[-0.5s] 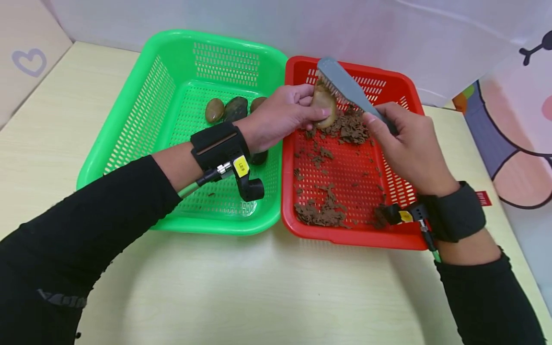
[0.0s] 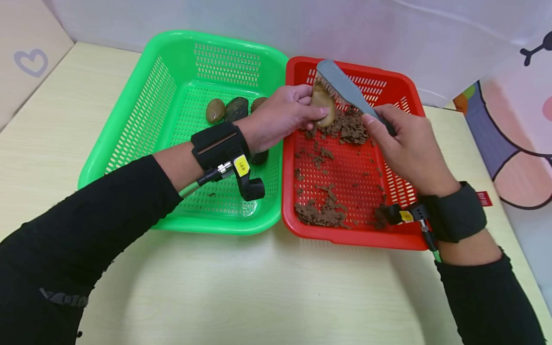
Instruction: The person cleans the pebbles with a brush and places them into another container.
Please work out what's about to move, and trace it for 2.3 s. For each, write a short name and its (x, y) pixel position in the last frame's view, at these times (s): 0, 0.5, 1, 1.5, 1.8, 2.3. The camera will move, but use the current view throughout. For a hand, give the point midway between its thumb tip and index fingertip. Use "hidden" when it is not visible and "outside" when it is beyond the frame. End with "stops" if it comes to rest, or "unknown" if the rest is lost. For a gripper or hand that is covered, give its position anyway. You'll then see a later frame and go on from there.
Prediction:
grey-blue scrub brush: (355, 97) (348, 102) (343, 106) (347, 103) (350, 101) hidden

